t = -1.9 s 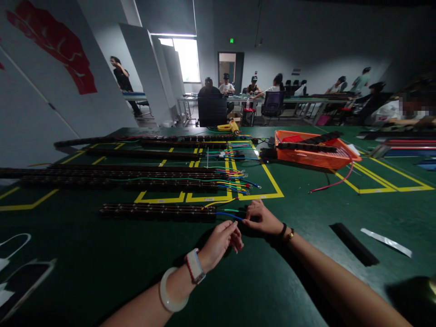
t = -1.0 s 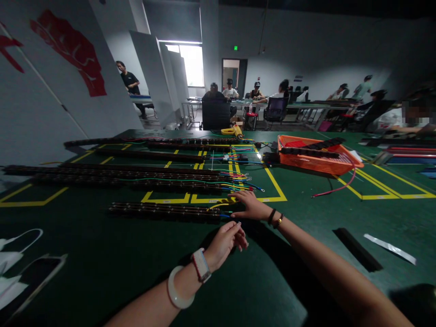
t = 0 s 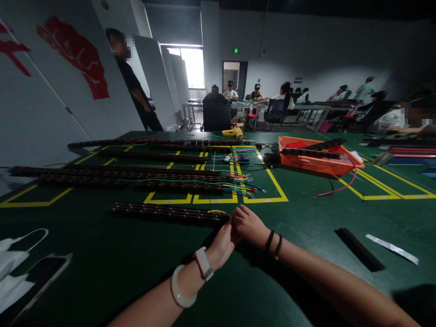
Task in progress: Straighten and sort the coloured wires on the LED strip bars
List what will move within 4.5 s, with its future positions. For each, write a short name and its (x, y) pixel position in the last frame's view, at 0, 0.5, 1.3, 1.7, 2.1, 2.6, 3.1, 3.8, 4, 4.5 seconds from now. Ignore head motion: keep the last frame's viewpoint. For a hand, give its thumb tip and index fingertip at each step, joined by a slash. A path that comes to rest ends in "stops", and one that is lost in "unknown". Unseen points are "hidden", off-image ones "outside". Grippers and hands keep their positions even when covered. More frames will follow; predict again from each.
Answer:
right hand: (234, 224)/(232, 224) (237, 227)/(232, 219) (246, 215)/(245, 213) (244, 206)/(243, 206) (246, 206)/(242, 205) (248, 226)/(250, 224) (248, 215)/(249, 214) (250, 216)/(247, 213) (248, 221)/(249, 220) (247, 227)/(255, 229)

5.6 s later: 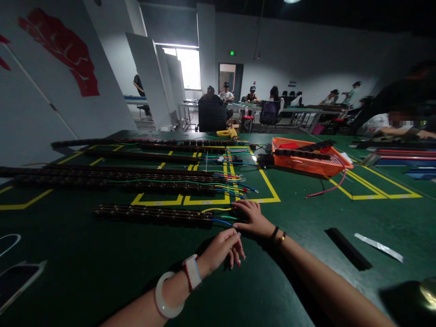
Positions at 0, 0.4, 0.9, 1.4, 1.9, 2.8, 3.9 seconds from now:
left hand: (242, 233)/(240, 244) (240, 231)/(239, 239) (230, 219)/(236, 223) (228, 218)/(232, 223) (227, 219)/(232, 223) (227, 221)/(233, 223) (228, 220)/(232, 227)
right hand: (234, 225)/(233, 206) (230, 226)/(230, 220) (232, 221)/(230, 223) (233, 235)/(227, 224) (237, 224)/(240, 225) (237, 212)/(235, 210) (240, 215)/(239, 216)

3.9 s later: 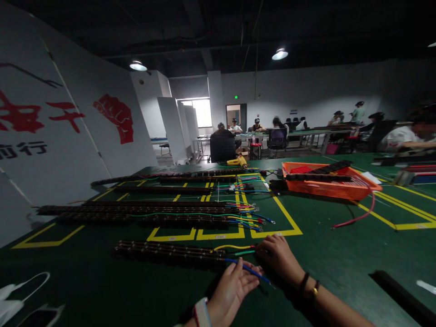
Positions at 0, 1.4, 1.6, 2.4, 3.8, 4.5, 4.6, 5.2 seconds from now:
left hand: (244, 258)/(249, 266) (251, 264)/(254, 276) (250, 265)/(254, 277) (241, 255)/(260, 269) (247, 259)/(249, 258) (246, 259)/(249, 264) stops
right hand: (257, 251)/(257, 252) (256, 264)/(258, 265) (252, 259)/(251, 246) (244, 255)/(250, 262) (252, 267)/(255, 265) (257, 248)/(262, 250) (257, 246)/(261, 248) (266, 273)/(269, 265)

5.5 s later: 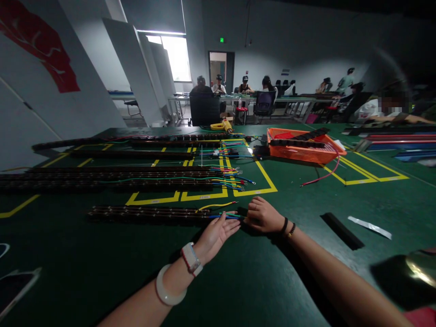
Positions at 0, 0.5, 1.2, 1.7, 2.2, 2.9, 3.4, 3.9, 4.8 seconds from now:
left hand: (227, 212)/(233, 216) (227, 212)/(235, 216) (227, 213)/(235, 214) (238, 219)/(245, 232) (237, 219)/(244, 232) (230, 213)/(242, 225) (224, 213)/(228, 214) (225, 210)/(234, 215) (224, 211)/(232, 218)
right hand: (245, 222)/(250, 221) (241, 207)/(243, 207) (243, 228)/(243, 221) (241, 222)/(235, 219) (242, 212)/(238, 209) (229, 216)/(233, 216) (229, 219)/(225, 217) (243, 234)/(244, 225) (240, 211)/(242, 212)

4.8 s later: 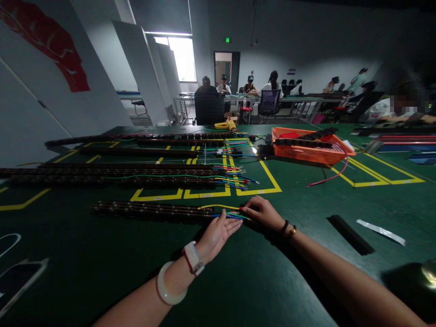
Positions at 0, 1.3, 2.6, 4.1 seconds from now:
left hand: (226, 210)/(235, 217) (227, 210)/(236, 217) (231, 212)/(237, 220) (155, 209)/(139, 202)
right hand: (243, 210)/(245, 211) (247, 208)/(254, 210) (246, 218)/(252, 219) (208, 212)/(210, 202)

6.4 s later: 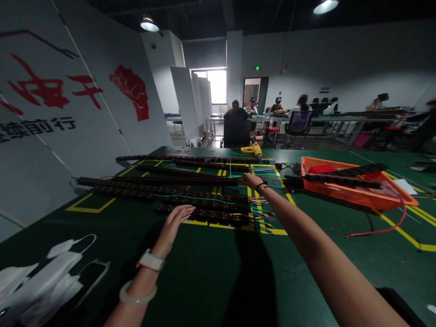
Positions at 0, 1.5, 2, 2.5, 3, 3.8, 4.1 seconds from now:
long black LED strip bundle with white zip tie: (191, 174) (145, 221) (150, 226) stops
left hand: (185, 208)/(191, 205) (139, 221)/(157, 214) (192, 248)/(197, 264) (275, 282)/(277, 318) (268, 273)/(274, 288) (243, 252)/(248, 252) (244, 252)/(246, 248)
right hand: (243, 176)/(245, 171) (225, 238)/(231, 236) (232, 250)/(235, 248) (239, 254)/(240, 248) (242, 255)/(246, 255) (244, 252)/(248, 256) (247, 262)/(240, 249)

